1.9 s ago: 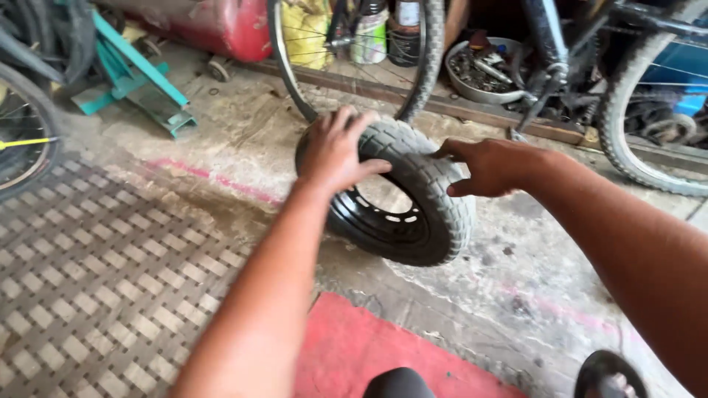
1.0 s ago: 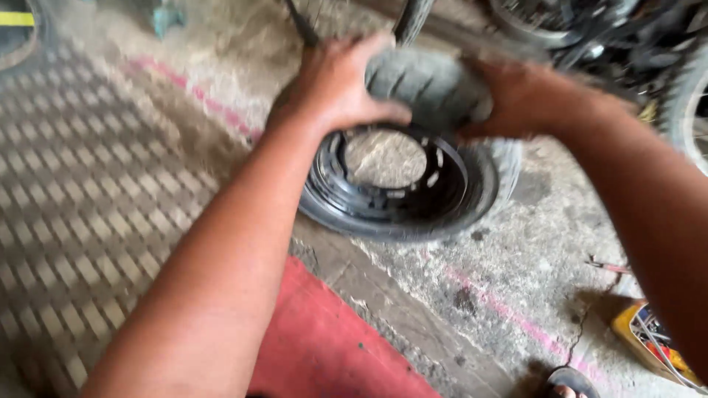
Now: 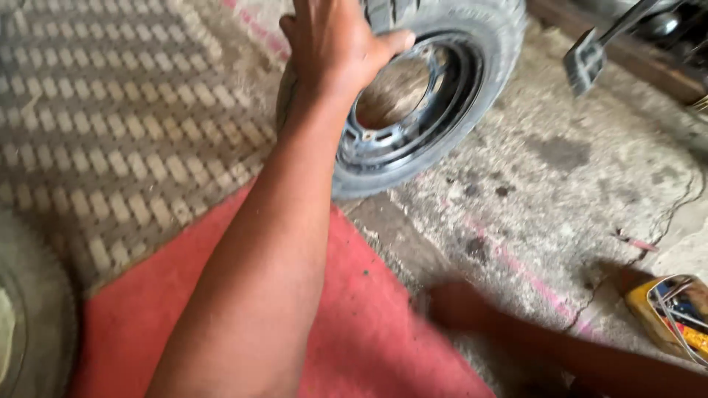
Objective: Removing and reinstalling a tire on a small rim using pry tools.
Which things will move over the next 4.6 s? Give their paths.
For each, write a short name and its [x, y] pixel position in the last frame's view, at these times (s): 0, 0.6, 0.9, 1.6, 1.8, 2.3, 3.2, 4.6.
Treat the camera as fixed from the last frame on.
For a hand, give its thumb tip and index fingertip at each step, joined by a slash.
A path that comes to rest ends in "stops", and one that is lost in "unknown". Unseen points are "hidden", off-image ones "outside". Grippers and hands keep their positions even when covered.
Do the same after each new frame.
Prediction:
small tire on black rim: [400, 86] [402, 56] [421, 134] [434, 137] [418, 141] [474, 144] [466, 141] [462, 155]
left hand: [402, 30]/outside [409, 22]/outside [417, 104]/outside [348, 142]/[378, 54] [365, 152]/[352, 50] [452, 129]/outside [447, 135]/[430, 6] [410, 156]/[407, 48]
right hand: [456, 177]/[458, 155] [403, 230]/[405, 210] [414, 206]/[416, 182] [514, 173]/[553, 61] [493, 182]/[541, 70] [467, 116]/[468, 5] [536, 151]/[585, 32] [546, 148]/[557, 16]

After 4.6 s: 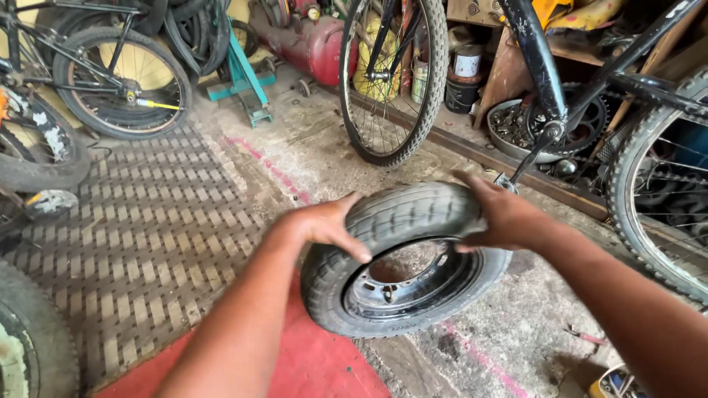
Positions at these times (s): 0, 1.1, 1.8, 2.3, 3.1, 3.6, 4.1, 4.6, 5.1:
small tire on black rim: [405, 261] [366, 263] [405, 261] [405, 264] [382, 266] [360, 272] [356, 273] [416, 264] [414, 268]
left hand: [366, 260]/[367, 194] [341, 260]/[340, 191] [375, 259]/[364, 188] [388, 251]/[389, 196] [348, 262]/[336, 192] [337, 272]/[343, 207] [362, 238]/[327, 194] [369, 244]/[354, 190] [376, 259]/[359, 196]
right hand: [458, 256]/[449, 180] [440, 272]/[435, 195] [443, 248]/[429, 170] [424, 245]/[422, 182] [433, 251]/[434, 197] [397, 265]/[391, 193] [401, 232]/[408, 175] [437, 261]/[445, 188] [443, 247]/[455, 189]

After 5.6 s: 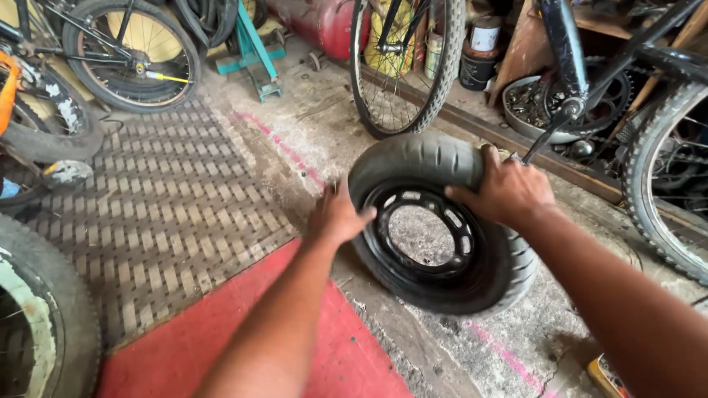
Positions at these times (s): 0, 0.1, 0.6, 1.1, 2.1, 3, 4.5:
small tire on black rim: [438, 223] [447, 229] [454, 255] [461, 240] [435, 201] [437, 193] [434, 199]
left hand: [377, 217]/[343, 179] [385, 247]/[358, 226] [384, 233]/[353, 227] [397, 214]/[380, 186] [375, 244]/[355, 248] [383, 242]/[366, 252] [393, 238]/[362, 241]
right hand: [447, 199]/[484, 151] [448, 189]/[493, 147] [505, 234]/[529, 252] [460, 313]/[483, 322] [454, 246]/[472, 239] [480, 234]/[498, 226] [499, 256]/[516, 264]

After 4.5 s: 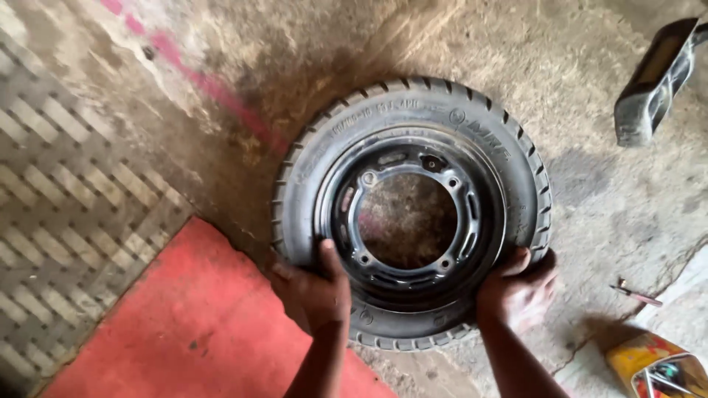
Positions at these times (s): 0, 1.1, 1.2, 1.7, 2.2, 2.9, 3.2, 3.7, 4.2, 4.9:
small tire on black rim: [412, 213] outside stops
left hand: [328, 239]/[269, 248] outside outside outside outside outside outside outside outside outside
right hand: [528, 247]/[555, 250] outside outside outside outside outside outside outside outside outside

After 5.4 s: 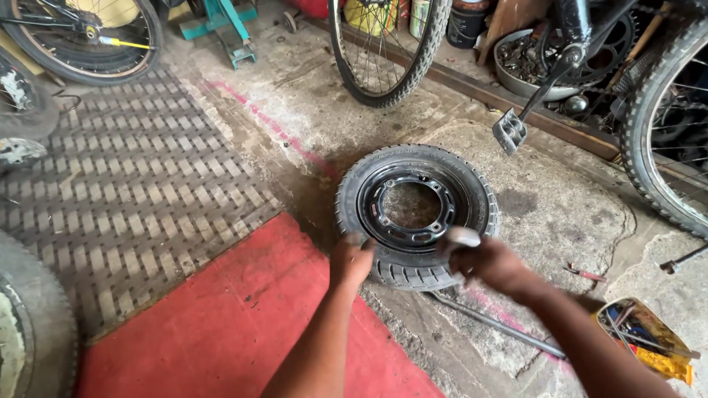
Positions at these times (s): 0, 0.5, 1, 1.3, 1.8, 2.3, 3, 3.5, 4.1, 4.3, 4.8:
shorter steel pry bar: [456, 240] [455, 260] [437, 255] [417, 238] [393, 216] [399, 216] [413, 200] [420, 190] [436, 187] [427, 196] [435, 177]
longer steel pry bar: [498, 324] [498, 324] [498, 324] [498, 324] [498, 324] [498, 324] [480, 313] [552, 207] [527, 118] [517, 149] [498, 79]
left hand: [375, 240]/[362, 240] [388, 246]/[374, 259] [393, 246]/[361, 257] [392, 246]/[363, 257] [394, 247]/[363, 259] [447, 242]/[429, 213] [420, 190]/[415, 205] [426, 185]/[416, 194] [443, 186]/[435, 196] [433, 175]/[425, 185] [442, 182]/[436, 192]
right hand: [457, 258]/[447, 256] [473, 274]/[469, 262] [457, 265]/[450, 263] [440, 245]/[440, 251] [415, 215]/[415, 220] [396, 217]/[403, 203] [512, 331]/[503, 314] [558, 184]/[560, 178] [570, 79]/[556, 106] [550, 103]/[542, 120] [541, 12]/[525, 40]

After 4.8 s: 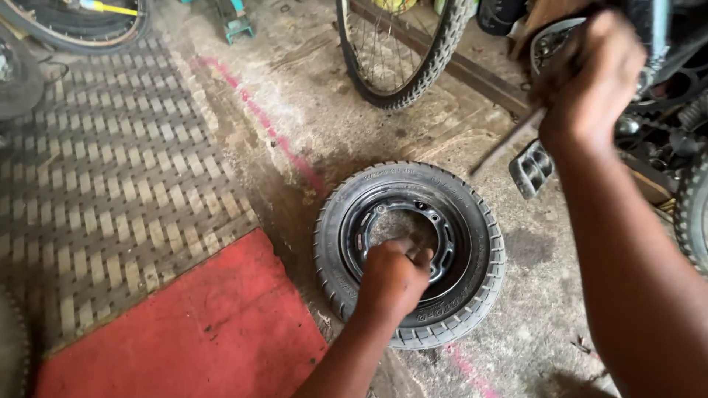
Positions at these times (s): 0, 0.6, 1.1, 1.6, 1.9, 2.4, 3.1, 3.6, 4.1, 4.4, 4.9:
shorter steel pry bar: [414, 254] [406, 278] [400, 296] [403, 306] [418, 259] [339, 243] [280, 267] [320, 212] [293, 256] [279, 260] [379, 205]
longer steel pry bar: [525, 126] [470, 143] [406, 140] [340, 172] [384, 159] [460, 242] [378, 347] [368, 370] [321, 271] [331, 256] [356, 303]
left hand: [428, 250]/[420, 259] [462, 232]/[444, 241] [473, 241]/[459, 248] [480, 220]/[466, 209] [431, 255]/[432, 245] [352, 253]/[353, 260] [284, 196]/[305, 221] [324, 194]/[333, 210] [308, 186]/[320, 210] [284, 187]/[298, 216] [381, 209]/[378, 216]
right hand: [618, 24]/[580, 65] [501, 72]/[493, 100] [441, 76]/[441, 98] [318, 144]/[327, 150] [420, 138]/[414, 143] [502, 247]/[488, 246] [403, 344]/[404, 333] outside [336, 262]/[333, 252] [341, 203]/[348, 195] [361, 296]/[352, 288]

